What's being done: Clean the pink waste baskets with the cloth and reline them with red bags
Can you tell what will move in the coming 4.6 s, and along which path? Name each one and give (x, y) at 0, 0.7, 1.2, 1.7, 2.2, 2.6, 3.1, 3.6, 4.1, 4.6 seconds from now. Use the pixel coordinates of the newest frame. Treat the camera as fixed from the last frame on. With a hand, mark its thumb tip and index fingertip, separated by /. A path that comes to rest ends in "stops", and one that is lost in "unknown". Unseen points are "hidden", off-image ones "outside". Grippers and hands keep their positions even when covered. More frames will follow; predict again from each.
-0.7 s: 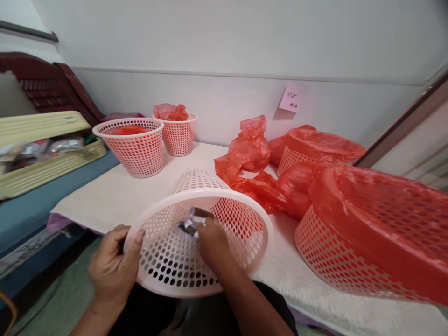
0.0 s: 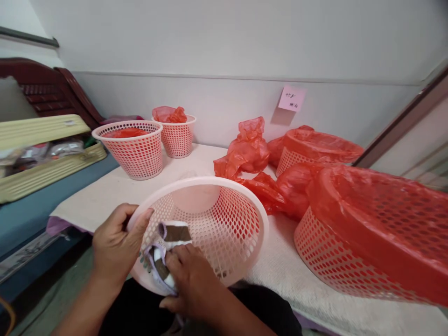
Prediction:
pink perforated waste basket: (199, 231) (202, 217) (200, 220) (211, 239) (201, 225) (206, 226) (207, 230) (196, 233) (211, 239) (216, 235)
brown and white striped cloth: (165, 250) (170, 236) (201, 214) (188, 228) (169, 246) (199, 228) (194, 264) (211, 229) (174, 258) (182, 249)
left hand: (152, 212)/(146, 218) (160, 260)/(168, 256) (145, 237)/(148, 249) (160, 250)/(155, 264) (147, 211)/(140, 230) (154, 224)/(147, 244) (154, 231)/(150, 250) (161, 267)/(152, 254) (157, 235)/(160, 225) (171, 213)/(175, 203)
right hand: (164, 300)/(164, 258) (167, 267)/(167, 249) (212, 227)/(207, 219) (193, 228)/(188, 220) (180, 283)/(171, 267) (209, 250)/(202, 241) (198, 267)/(191, 261) (212, 222)/(211, 219) (179, 279)/(176, 272) (180, 290)/(183, 266)

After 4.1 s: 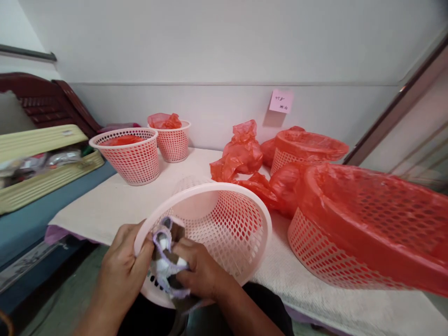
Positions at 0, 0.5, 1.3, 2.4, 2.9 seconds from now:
pink perforated waste basket: (203, 238) (208, 234) (189, 230) (187, 248) (192, 237)
brown and white striped cloth: (169, 259) (178, 250) (162, 246) (192, 220) (163, 259)
left hand: (151, 236)/(154, 227) (164, 215)/(169, 206) (147, 215)/(150, 212) (140, 238)/(130, 242) (157, 209)/(150, 214)
right hand: (174, 278)/(171, 271) (176, 289)/(178, 266) (145, 301)/(156, 254) (196, 228)/(193, 221) (158, 319)/(160, 268)

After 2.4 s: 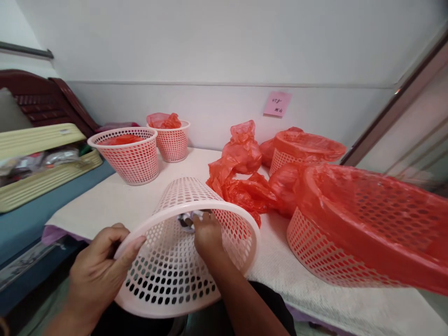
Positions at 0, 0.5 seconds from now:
pink perforated waste basket: (187, 247) (192, 236)
brown and white striped cloth: (191, 219) (162, 258)
left hand: (140, 238)/(130, 242) (157, 209)/(150, 214)
right hand: (196, 227)/(193, 220) (158, 319)/(160, 268)

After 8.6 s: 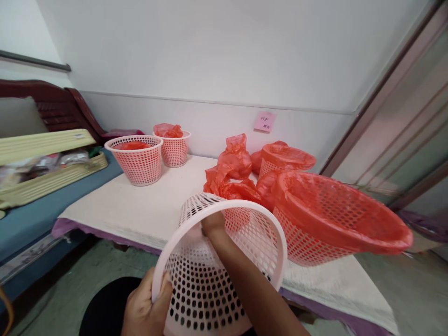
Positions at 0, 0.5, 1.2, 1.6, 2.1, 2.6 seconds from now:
pink perforated waste basket: (218, 264) (220, 266) (173, 235) (185, 234) (185, 235) (171, 242)
brown and white striped cloth: (204, 231) (199, 234) (216, 256) (239, 266) (236, 270) (229, 271)
left hand: (169, 277)/(171, 282) (174, 273)/(174, 276) (141, 258)/(136, 255) (153, 259)/(148, 250) (151, 258)/(150, 254) (171, 316)/(179, 282)
right hand: (201, 213)/(199, 206) (201, 241)/(198, 234) (214, 253)/(212, 238) (241, 262)/(244, 244) (242, 257)/(240, 244) (234, 264)/(232, 241)

